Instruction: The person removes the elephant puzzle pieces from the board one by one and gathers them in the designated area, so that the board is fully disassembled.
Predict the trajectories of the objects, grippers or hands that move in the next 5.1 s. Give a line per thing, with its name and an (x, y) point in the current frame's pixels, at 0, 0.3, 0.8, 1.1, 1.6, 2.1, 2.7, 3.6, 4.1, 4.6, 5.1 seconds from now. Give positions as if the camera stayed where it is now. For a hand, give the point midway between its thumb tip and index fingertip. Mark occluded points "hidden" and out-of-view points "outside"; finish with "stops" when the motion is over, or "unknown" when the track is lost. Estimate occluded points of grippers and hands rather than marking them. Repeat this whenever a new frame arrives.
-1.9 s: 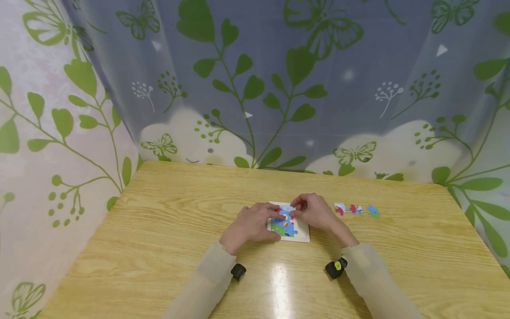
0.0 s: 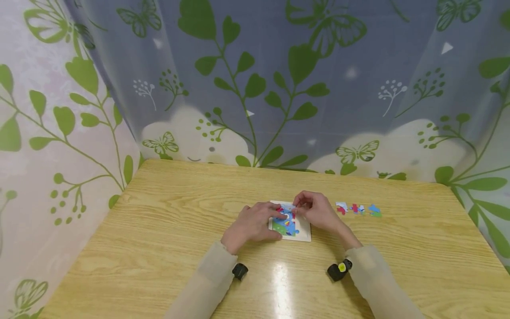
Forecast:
light blue and white puzzle piece: (288, 207) (289, 207) (290, 207) (294, 209) (309, 214) (323, 219) (334, 223) (343, 222) stops
right hand: (292, 206) (292, 205) (293, 204) (299, 204) (311, 209) (325, 214) (334, 217) (343, 216) (343, 217) (335, 213) (311, 211)

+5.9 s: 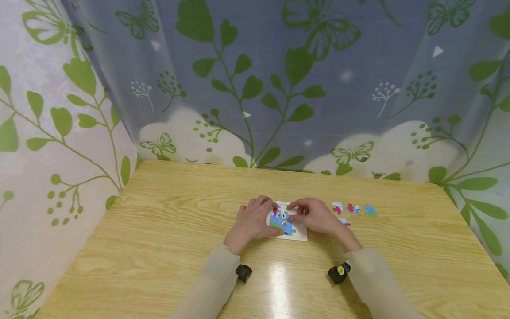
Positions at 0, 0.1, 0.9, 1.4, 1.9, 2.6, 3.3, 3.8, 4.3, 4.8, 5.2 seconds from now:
blue puzzle piece with elephant eye: (285, 219) (285, 219) (285, 218) (286, 218) (286, 217) (289, 217) (311, 223) (330, 224) (350, 225) (357, 225) (359, 224)
right hand: (288, 212) (287, 213) (285, 215) (286, 215) (285, 213) (290, 209) (310, 214) (329, 215) (348, 214) (355, 216) (356, 216)

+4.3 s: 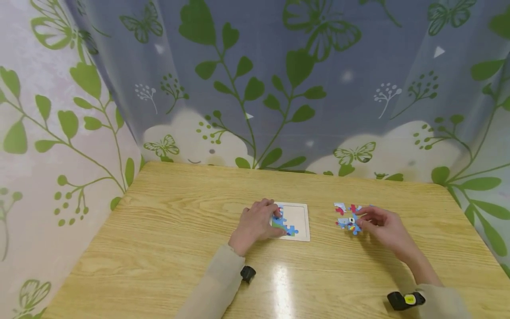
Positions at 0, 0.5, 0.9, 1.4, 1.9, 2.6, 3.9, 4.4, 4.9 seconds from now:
right hand: (351, 214) (357, 216) (359, 216) (356, 217) (356, 219) (357, 218) (305, 222) (293, 225) (292, 227)

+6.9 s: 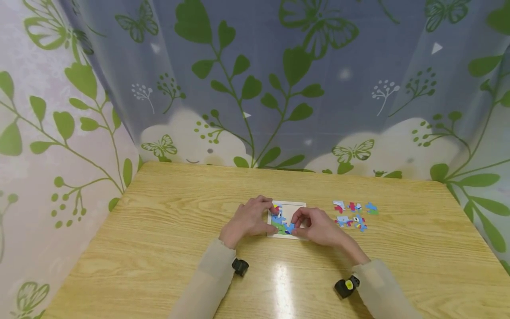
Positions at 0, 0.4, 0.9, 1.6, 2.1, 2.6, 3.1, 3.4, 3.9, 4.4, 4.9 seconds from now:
blue and green puzzle piece: (288, 228) (289, 228) (290, 228) (298, 227) (318, 226) (339, 225) (358, 224) (367, 223) (378, 224) stops
right hand: (291, 226) (291, 226) (291, 225) (301, 222) (319, 222) (339, 220) (358, 218) (367, 216) (376, 217) (374, 217) (371, 212)

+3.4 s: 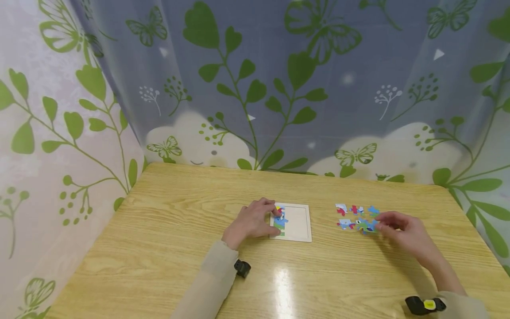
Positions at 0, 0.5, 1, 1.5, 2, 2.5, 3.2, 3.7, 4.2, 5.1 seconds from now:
blue and green puzzle piece: (369, 226) (380, 227) stops
right hand: (370, 219) (378, 220) (377, 220) (373, 214) (342, 208) (312, 207) (286, 207) (283, 211) (284, 211) (282, 206)

